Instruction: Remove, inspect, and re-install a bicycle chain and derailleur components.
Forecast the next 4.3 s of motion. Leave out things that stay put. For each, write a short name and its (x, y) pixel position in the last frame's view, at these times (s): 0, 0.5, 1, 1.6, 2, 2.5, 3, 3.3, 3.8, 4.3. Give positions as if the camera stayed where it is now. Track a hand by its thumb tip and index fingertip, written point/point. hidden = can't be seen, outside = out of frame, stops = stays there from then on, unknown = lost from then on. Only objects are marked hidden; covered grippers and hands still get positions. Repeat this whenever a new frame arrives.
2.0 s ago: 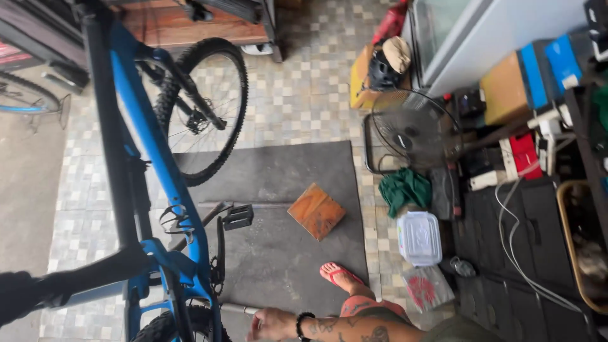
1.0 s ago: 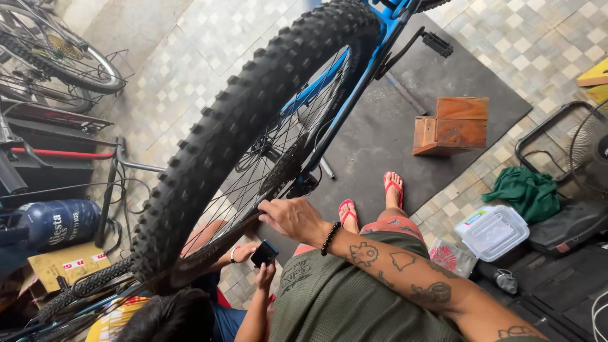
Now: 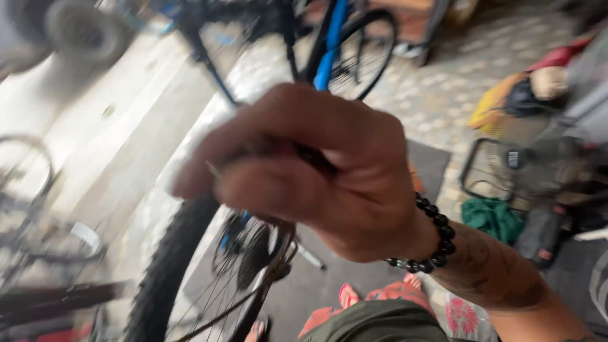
rusty bicycle chain: (275, 252) outside outside hidden hidden hidden hidden hidden hidden hidden
left hand: (240, 259)/(239, 251) outside outside outside unknown
right hand: (257, 195)/(231, 181) outside outside outside outside outside outside outside outside outside

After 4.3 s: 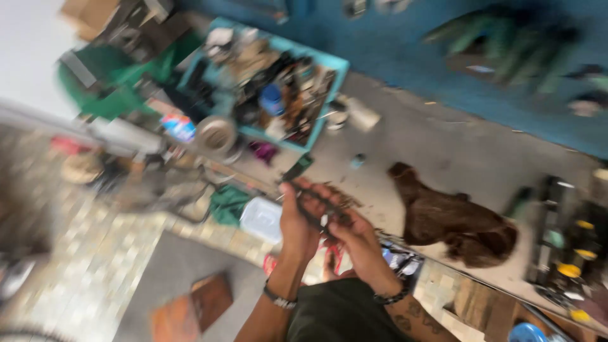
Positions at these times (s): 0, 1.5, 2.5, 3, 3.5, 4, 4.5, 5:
black chain pliers: (312, 201) outside stops
green-handled hex wrench: (556, 237) (556, 237) (556, 237) (556, 237) (551, 191) (571, 205) (544, 27) (567, 28)
left hand: (279, 187)/(304, 190) (252, 226)/(264, 224) (262, 229)/(274, 225) (260, 199)/(257, 188) (286, 168)/(275, 154) (266, 212)/(261, 200) (265, 213)/(259, 200) (266, 219)/(261, 205)
right hand: (333, 228)/(329, 218) outside (549, 64)/(576, 47) (416, 199)/(424, 188) (518, 206)/(530, 198) (569, 202)/(589, 197) (545, 40)/(566, 5) (541, 76)/(567, 62)

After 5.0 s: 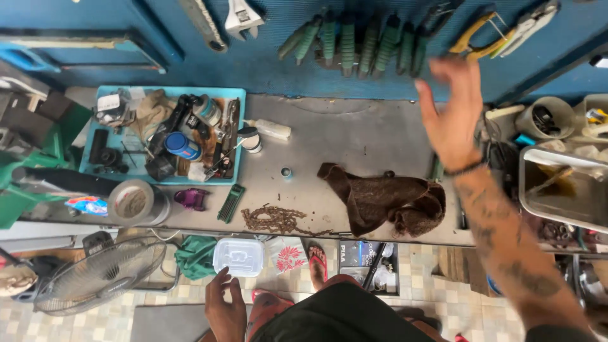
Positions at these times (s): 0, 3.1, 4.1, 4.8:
right hand: (418, 90)/(429, 77) outside outside outside

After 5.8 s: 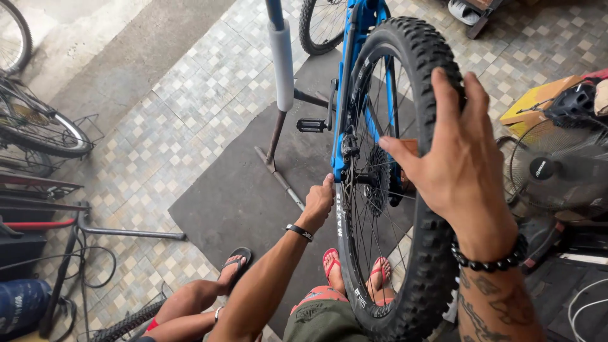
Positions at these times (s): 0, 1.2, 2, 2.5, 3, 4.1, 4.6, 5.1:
black thru axle with lever: (333, 179) (340, 177) (334, 167) (334, 171) (334, 179) (334, 165) (335, 161) (332, 175)
left hand: (330, 175)/(333, 199) (331, 187)/(332, 175) (336, 163)/(332, 174) (329, 158)/(332, 159) (326, 175)/(328, 180) (321, 158)/(333, 158) (321, 158)/(335, 164) (326, 167)/(324, 179)
right hand: (385, 141)/(448, 71) (421, 155)/(457, 76) (424, 148)/(466, 63) (504, 88)/(483, 57) (457, 127)/(448, 108) (452, 162)/(448, 165) (509, 154)/(447, 153) (464, 153)/(441, 162)

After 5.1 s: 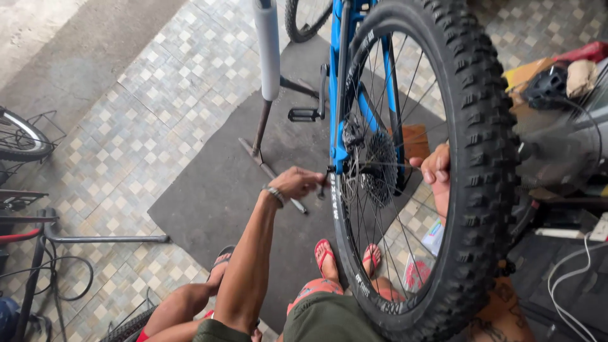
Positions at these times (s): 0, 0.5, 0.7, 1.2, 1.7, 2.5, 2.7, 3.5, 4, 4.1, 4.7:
rear bicycle wheel with cassette: (420, 169) (420, 169) (420, 169) (420, 169) (464, 190) (382, 221) (367, 243) (328, 274) (334, 264) (336, 260) (370, 234)
black thru axle with lever: (326, 178) (294, 163) (218, 130) (389, 49) (412, 81) (341, 215) (346, 224) (322, 257) (337, 257) (329, 258) (377, 220)
left hand: (320, 171)/(317, 182) (250, 164)/(256, 166) (207, 154)/(221, 164) (410, 111)/(416, 113) (449, 113)/(442, 83) (372, 259)/(371, 232) (364, 263)/(364, 239) (330, 278)/(333, 262) (341, 274)/(348, 263) (342, 271)/(349, 264) (373, 240)/(383, 233)
right hand: (472, 162)/(446, 169) (471, 157)/(444, 174) (497, 158)/(442, 175) (479, 168)/(448, 179) (481, 193)/(433, 203) (391, 153)/(395, 156) (391, 148)/(396, 152) (350, 170)/(359, 173) (300, 193)/(315, 191) (289, 195)/(307, 191) (409, 225)/(421, 229)

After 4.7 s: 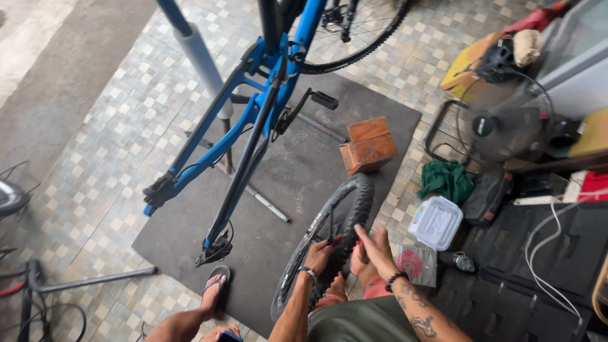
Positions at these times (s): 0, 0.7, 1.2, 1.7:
rear bicycle wheel with cassette: (325, 245) (402, 213) (444, 201) (433, 208)
black thru axle with lever: (331, 228) (322, 230) (329, 219) (396, 195)
left hand: (331, 250)/(340, 240) (320, 245)/(326, 242) (326, 230)/(330, 230) (395, 215)/(398, 213)
right hand: (358, 227)/(372, 227) (413, 212)/(429, 212) (455, 225)/(472, 220) (448, 236)/(463, 230)

